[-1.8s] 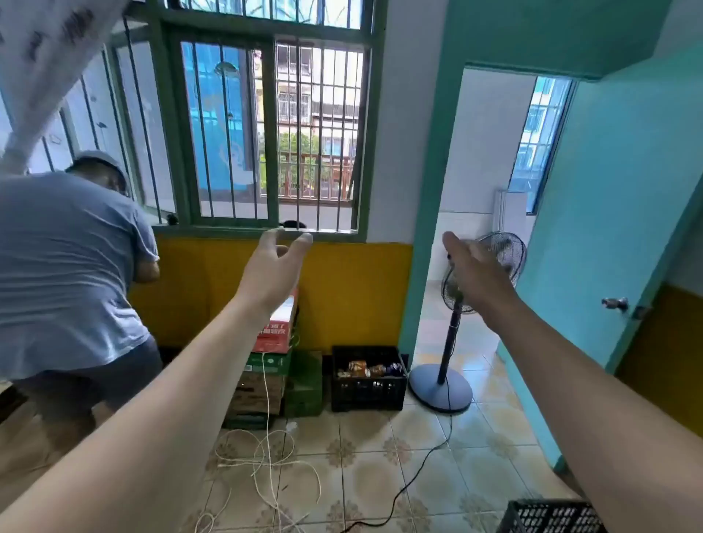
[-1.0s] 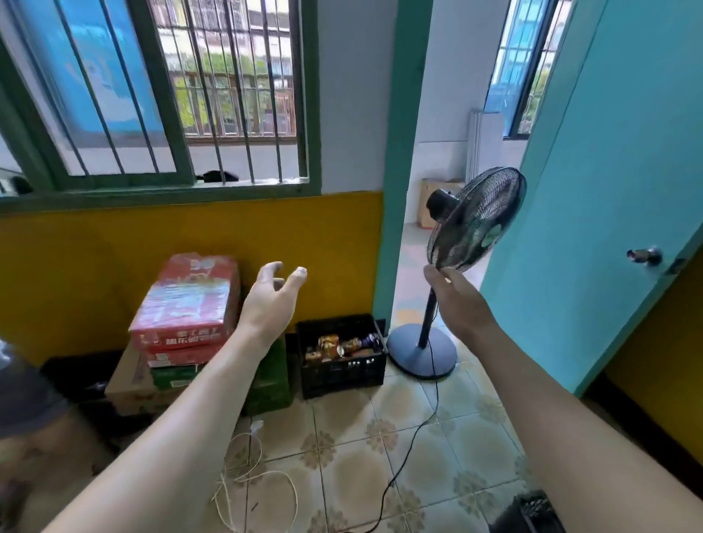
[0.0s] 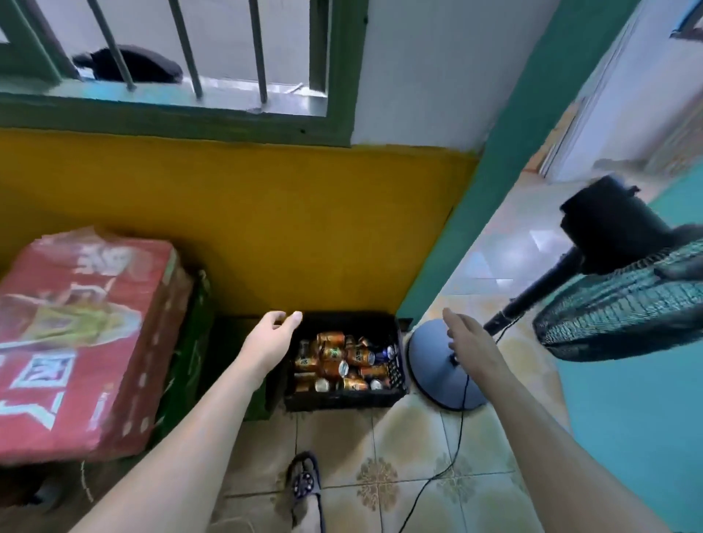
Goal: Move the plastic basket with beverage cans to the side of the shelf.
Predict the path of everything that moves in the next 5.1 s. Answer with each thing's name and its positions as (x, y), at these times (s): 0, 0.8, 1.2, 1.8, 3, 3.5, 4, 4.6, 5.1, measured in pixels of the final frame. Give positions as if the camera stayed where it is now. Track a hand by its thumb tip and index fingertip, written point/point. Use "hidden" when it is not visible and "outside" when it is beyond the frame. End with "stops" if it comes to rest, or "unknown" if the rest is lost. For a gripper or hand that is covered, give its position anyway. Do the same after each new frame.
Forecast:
black plastic basket: (344, 362) (344, 362) (347, 361) (350, 366) (298, 490) outside outside hidden hidden
left hand: (296, 307)/(284, 309) (300, 329)/(283, 337) (289, 334)/(285, 345) (287, 342)/(294, 354) outside unknown
right hand: (444, 304)/(446, 314) (392, 320)/(399, 333) (390, 330)/(393, 345) (398, 335)/(396, 350) (331, 332)/(348, 363) outside unknown

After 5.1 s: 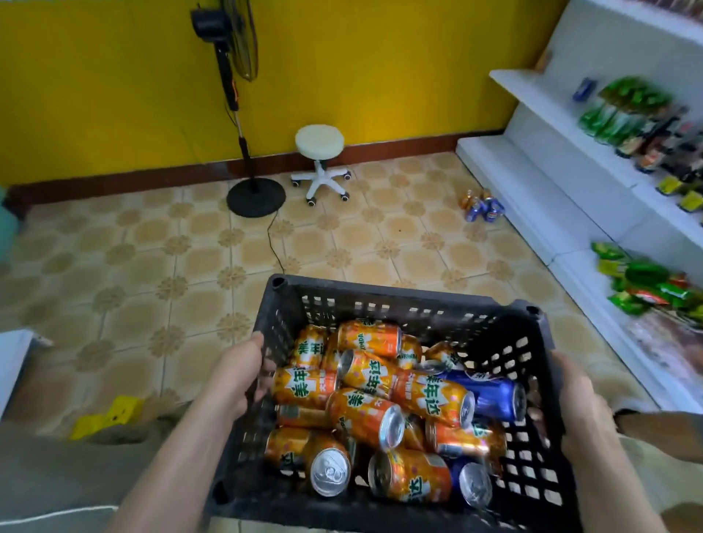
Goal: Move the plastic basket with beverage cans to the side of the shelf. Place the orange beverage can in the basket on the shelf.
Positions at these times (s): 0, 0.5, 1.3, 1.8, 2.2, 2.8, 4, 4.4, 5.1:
black plastic basket: (395, 407) (439, 238) (438, 116) (452, 87) (463, 84) (458, 134) (456, 149) stops
orange soda can: (433, 398) (433, 398) (433, 398) (433, 398) (433, 398) (433, 398) (433, 398) (433, 398) (464, 151)
left hand: (261, 332)/(273, 357) (350, 194)/(357, 210) (391, 82)/(393, 92) (421, 55)/(421, 65) (447, 54)/(444, 61) (453, 106)/(450, 113) (453, 125)/(450, 126) (461, 122)/(463, 126) (458, 155)/(468, 153)
right hand: (555, 346)/(534, 384) (541, 185)/(525, 222) (504, 97)/(498, 107) (508, 76)/(498, 87) (504, 84)/(497, 86) (484, 138)/(480, 138) (482, 154)/(477, 159) (475, 137)/(477, 138) (456, 161)/(465, 157)

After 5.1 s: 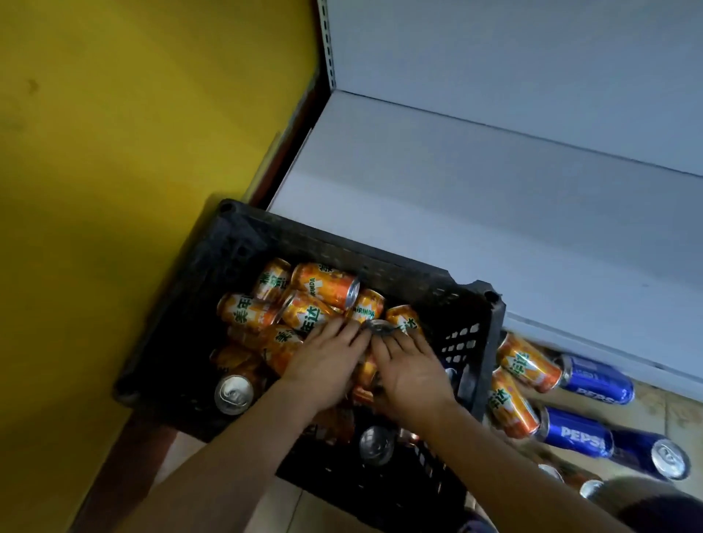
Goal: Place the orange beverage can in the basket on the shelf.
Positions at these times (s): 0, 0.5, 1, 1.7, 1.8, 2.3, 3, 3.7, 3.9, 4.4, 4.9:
orange soda can: (368, 360) (355, 304) hidden outside outside outside outside stops
orange soda can: (286, 352) (286, 352) hidden hidden hidden hidden hidden (302, 367) (297, 367) (256, 355) (312, 132)
left hand: (350, 367)/(370, 319) (372, 343)/(360, 270) unknown
right hand: (374, 403)/(376, 345) (352, 345)/(360, 262) unknown

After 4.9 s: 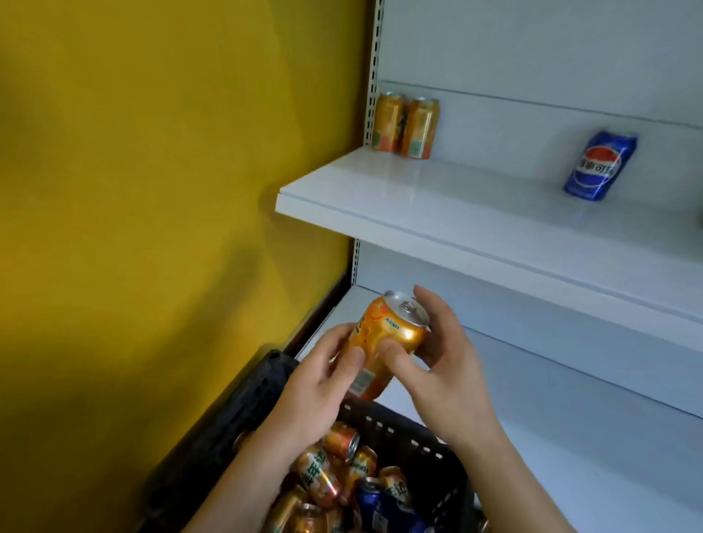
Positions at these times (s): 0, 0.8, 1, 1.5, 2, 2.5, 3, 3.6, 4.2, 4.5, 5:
orange soda can: (382, 345) (460, 163) (456, 153) (449, 140) stops
orange soda can: outside outside outside outside outside outside outside (373, 399) (511, 167) (497, 157) (483, 143)
left hand: (360, 341)/(368, 323) (432, 243)/(412, 196) (428, 242)/(418, 192) (426, 241)/(423, 189) (429, 243)/(415, 193) (338, 430)/(341, 428) outside/(318, 524) (399, 394)/(383, 348) (472, 238)/(437, 223) (468, 240)/(442, 202) (462, 245)/(444, 197)
right hand: (378, 345)/(406, 292) (450, 144)/(478, 130) (444, 142)/(472, 128) (439, 143)/(466, 125) (449, 157)/(456, 156) (373, 367)/(366, 364) outside (352, 430)/(378, 372) (488, 168)/(541, 130) (481, 155)/(519, 137) (468, 147)/(502, 126)

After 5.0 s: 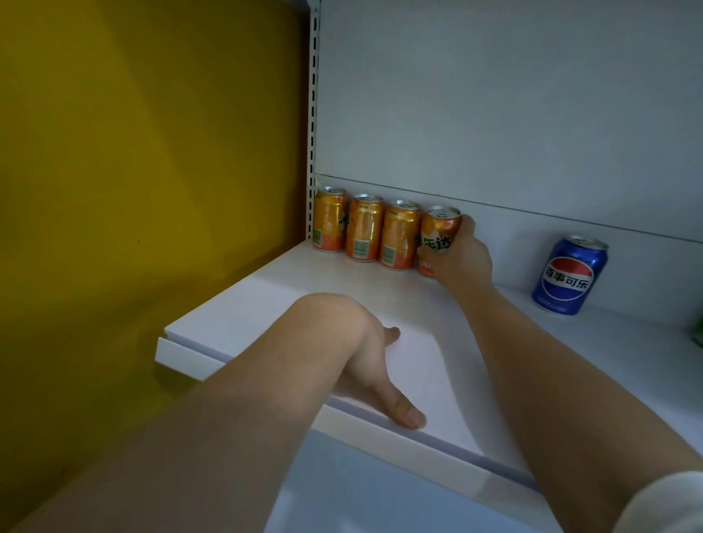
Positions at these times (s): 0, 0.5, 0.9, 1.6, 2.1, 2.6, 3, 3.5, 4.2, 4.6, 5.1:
orange soda can: outside outside outside outside outside outside outside (503, 448) (494, 266) (483, 256) (484, 262)
left hand: (419, 419)/(395, 320) (419, 417)/(396, 320) (420, 415)/(398, 321) (402, 406)/(368, 359) outside outside outside (413, 370)/(423, 355) (467, 408)/(424, 330) stops
right hand: (422, 247)/(457, 223) (419, 249)/(455, 240) (423, 250)/(461, 243) (457, 291)/(482, 279) outside outside outside (440, 455)/(508, 406) (470, 274)/(504, 269) (460, 268)/(493, 263) (470, 230)/(478, 193)

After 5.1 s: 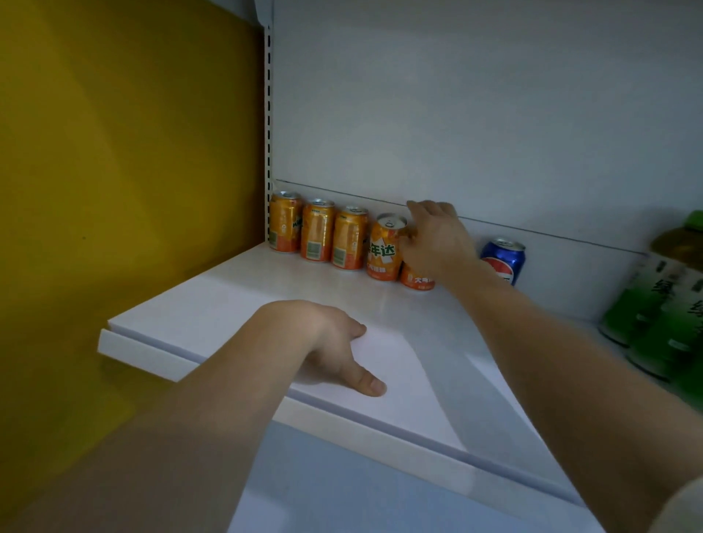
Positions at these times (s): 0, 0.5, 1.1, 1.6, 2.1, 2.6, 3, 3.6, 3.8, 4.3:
left hand: (385, 389)/(361, 322) (385, 387)/(364, 320) (385, 387)/(364, 320) (383, 388)/(363, 321) (384, 388)/(364, 321) (385, 385)/(361, 317) (265, 434)/(258, 400) outside outside outside
right hand: (407, 233)/(415, 200) (372, 226)/(400, 213) (375, 209)/(409, 211) (417, 261)/(436, 258) (407, 259)/(435, 255) (408, 262)/(435, 254) (327, 357)/(337, 339) outside outside outside

